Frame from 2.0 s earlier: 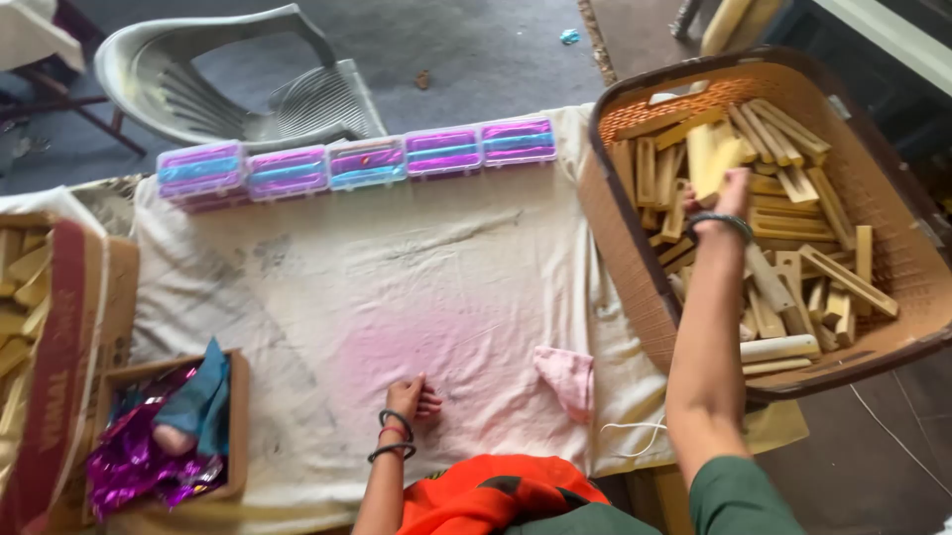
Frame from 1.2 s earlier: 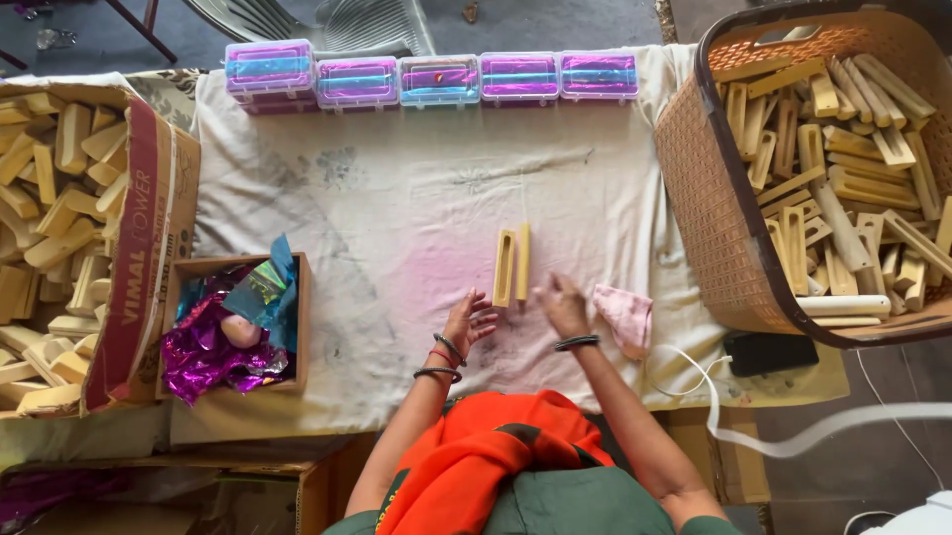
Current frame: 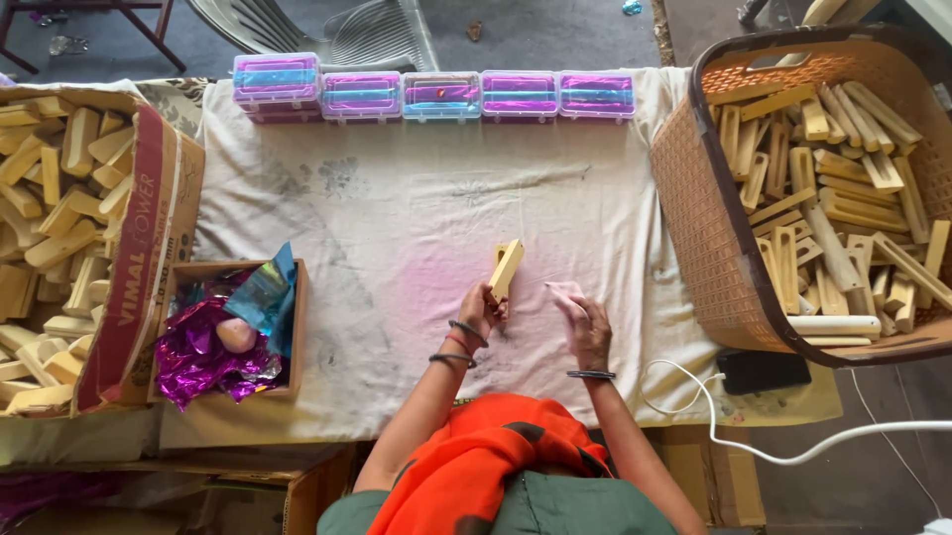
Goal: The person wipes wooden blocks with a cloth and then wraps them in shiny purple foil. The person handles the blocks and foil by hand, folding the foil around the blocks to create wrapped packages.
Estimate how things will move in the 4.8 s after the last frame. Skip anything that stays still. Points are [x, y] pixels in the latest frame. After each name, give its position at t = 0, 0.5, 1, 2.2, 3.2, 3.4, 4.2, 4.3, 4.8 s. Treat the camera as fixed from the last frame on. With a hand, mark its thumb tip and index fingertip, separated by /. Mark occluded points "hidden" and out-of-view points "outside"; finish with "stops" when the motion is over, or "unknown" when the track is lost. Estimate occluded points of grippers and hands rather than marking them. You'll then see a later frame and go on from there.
slotted wooden block: [506, 272] [503, 275] [499, 278] [490, 269] [452, 271] [465, 285] [470, 289] [465, 281] [458, 275]
small pink cloth: [568, 300] [512, 226] [498, 238] [501, 235] [446, 319] [468, 260] [466, 279] [462, 301] [432, 308]
left hand: [488, 285]/[501, 292] [483, 287]/[499, 286] [490, 294]/[498, 280] [468, 288]/[492, 278] [440, 271]/[461, 278] [448, 279]/[471, 292] [456, 285]/[477, 292] [449, 285]/[471, 292] [416, 284]/[452, 263]
right hand: [574, 308]/[572, 299] [514, 237]/[516, 226] [510, 249]/[510, 236] [509, 232]/[515, 211] [477, 315]/[473, 304] [492, 262]/[496, 249] [475, 276]/[475, 264] [470, 300]/[467, 288] [455, 308]/[450, 296]

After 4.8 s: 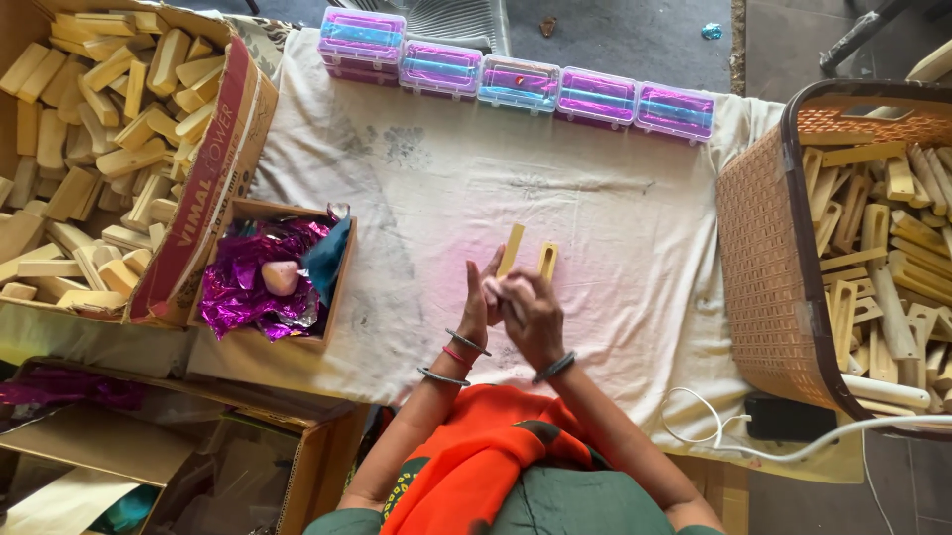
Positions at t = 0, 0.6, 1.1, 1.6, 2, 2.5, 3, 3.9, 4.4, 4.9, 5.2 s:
slotted wooden block: [507, 263] [509, 279] [508, 285] [507, 286] [512, 282] [514, 283] [496, 266] [512, 334] [505, 350] [490, 340] [504, 334]
small pink cloth: [506, 290] [520, 254] [532, 252] [538, 252] [538, 257] [536, 283] [493, 311] [542, 302] [531, 317] [513, 309] [539, 301]
left hand: [467, 262]/[502, 249] [483, 268]/[515, 262] [494, 274]/[513, 282] [496, 274]/[512, 288] [500, 274]/[515, 287] [501, 277]/[514, 286] [477, 265]/[502, 262] unknown
right hand: [503, 295]/[501, 282] [520, 253]/[523, 247] [526, 256]/[529, 240] [526, 259]/[528, 255] [529, 258]/[537, 255] [522, 284]/[529, 279] [491, 318]/[493, 310] [539, 299]/[543, 281] [528, 314]/[532, 296] [512, 310]/[516, 291] [533, 303]/[539, 284]

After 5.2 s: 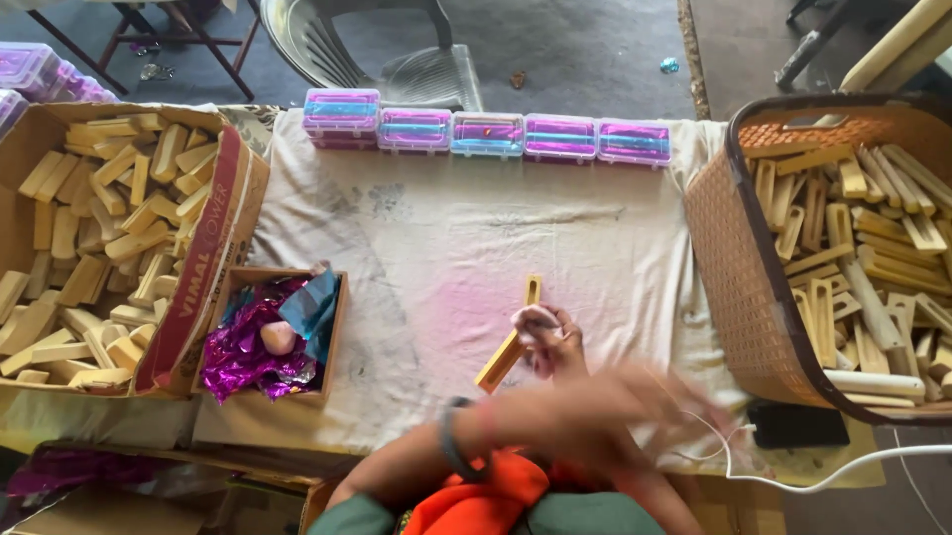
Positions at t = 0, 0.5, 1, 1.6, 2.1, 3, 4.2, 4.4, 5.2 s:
slotted wooden block: [503, 360] [518, 317] [517, 309] [509, 314] [491, 299] [478, 293] [492, 301] [490, 307] [491, 321]
small pink cloth: [534, 324] [539, 290] [540, 284] [516, 290] [495, 348] [502, 336] [519, 274] [499, 315] [500, 288]
left hand: [647, 371]/[643, 365] [508, 303]/[525, 318] [505, 306]/[519, 320] [483, 299]/[512, 300] [457, 295]/[497, 293] [478, 294]/[491, 301] [491, 298]/[508, 311] [483, 297]/[499, 299] [495, 300]/[504, 302]
right hand: [528, 327]/[532, 307] [527, 301]/[541, 279] [527, 291]/[539, 284] [512, 290]/[526, 278] [500, 344]/[501, 331] [498, 343]/[507, 339] [519, 262]/[511, 253] [496, 322]/[501, 319] [503, 286]/[504, 270]

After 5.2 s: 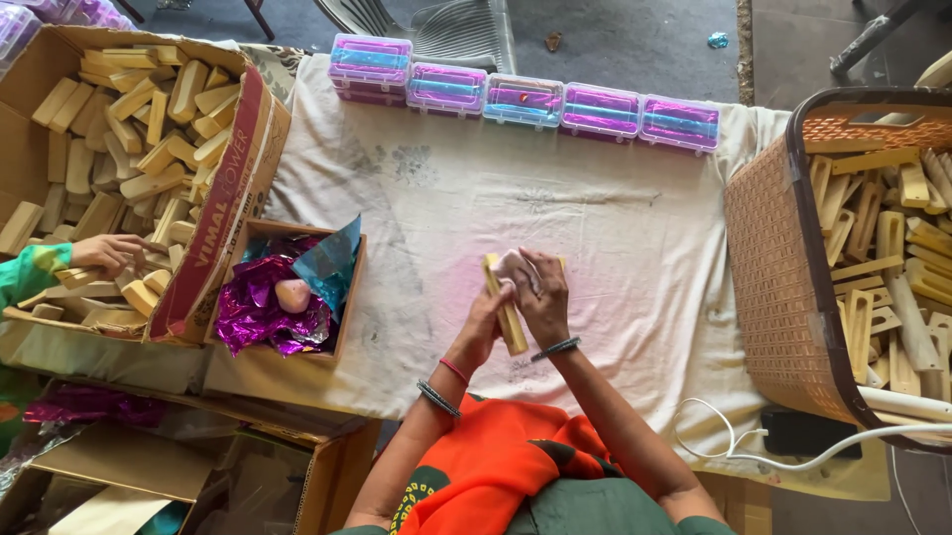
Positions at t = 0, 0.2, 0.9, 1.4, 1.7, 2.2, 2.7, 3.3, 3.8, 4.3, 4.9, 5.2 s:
slotted wooden block: [504, 305] [488, 296] [493, 291] [507, 293] [515, 294] [461, 253] [455, 260] stops
slotted wooden block: [556, 276] [556, 276] [556, 276] [556, 276] [556, 276] [556, 276] [556, 276] [517, 284] [518, 291] [509, 292] [512, 289] [520, 281]
small pink cloth: [515, 270] [526, 283] [499, 300] [508, 291] [528, 274] [501, 339] [594, 344] [535, 316] [559, 304] [553, 311] [547, 314] [581, 281]
left hand: [508, 283]/[517, 284] [482, 277]/[498, 288] [479, 279]/[504, 282] [479, 294]/[506, 327] [509, 307]/[516, 290] [476, 249]/[445, 239] [558, 318]/[533, 291] [516, 333]/[510, 320] [519, 334]/[512, 320] [519, 334]/[511, 322] [520, 331]/[511, 321] [521, 315]/[517, 311]
right hand: [517, 268]/[520, 252] [531, 281]/[533, 265] [503, 299]/[503, 286] [509, 295]/[509, 277] [527, 267]/[516, 272] [501, 331]/[503, 328] [594, 331]/[593, 328] [534, 311]/[544, 310] [554, 305]/[558, 305] [554, 311]/[552, 309] [541, 310]/[548, 308] [587, 286]/[580, 275]

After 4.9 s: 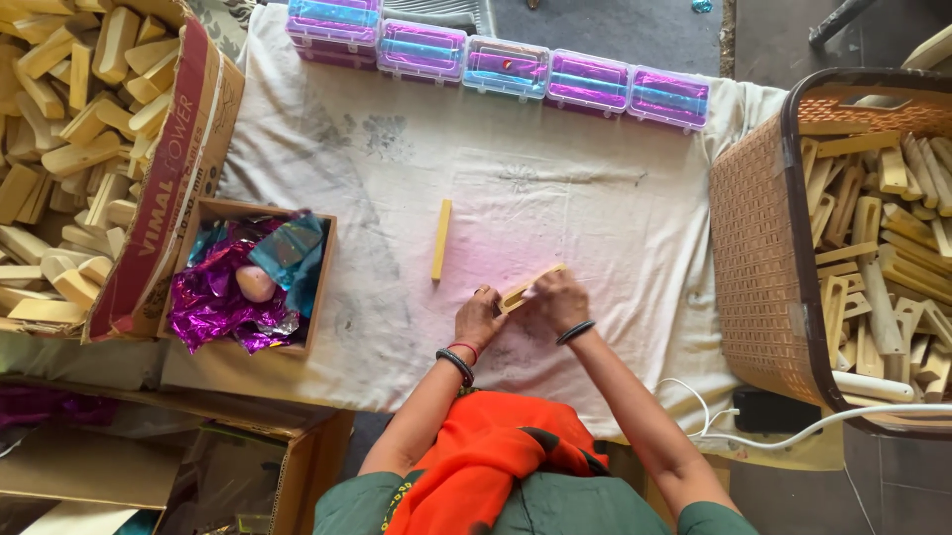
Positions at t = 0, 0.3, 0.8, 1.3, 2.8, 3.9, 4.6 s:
small pink cloth: [535, 294] [571, 260] [505, 297] [505, 285] [496, 298] [537, 252] [548, 268]
left hand: [507, 312]/[498, 301] [508, 294]/[504, 290] [507, 309]/[512, 299] [487, 288]/[502, 303] [485, 289]/[493, 299] [496, 295]/[501, 305] [499, 285]/[506, 296]
right hand: [530, 291]/[537, 289] [577, 266]/[570, 254] [517, 301]/[511, 286] [502, 288]/[504, 274] [501, 311]/[495, 294] [535, 257]/[539, 244] [554, 262]/[552, 254]

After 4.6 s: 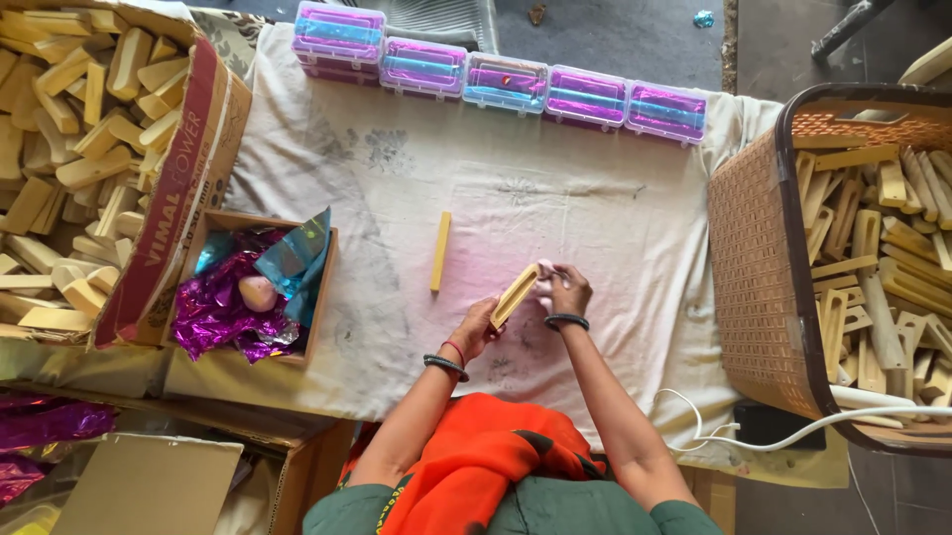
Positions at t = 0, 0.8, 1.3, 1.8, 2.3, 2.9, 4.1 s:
slotted wooden block: [515, 296] [516, 293] [510, 276] [510, 271] [516, 304] [524, 291] [520, 305]
small pink cloth: [544, 278] [537, 289] [497, 337] [505, 313] [538, 276] [574, 260] [544, 280]
left hand: [496, 295]/[503, 306] [500, 294]/[508, 306] [495, 288]/[510, 289] [490, 281]/[506, 290] [508, 295]/[520, 311] [510, 295]/[519, 316] [511, 294]/[520, 322]
right hand: [550, 272]/[548, 264] [522, 298]/[527, 285] [502, 319]/[497, 305] [516, 315]/[515, 298] [540, 272]/[545, 257] [583, 247]/[580, 242] [548, 257]/[549, 266]

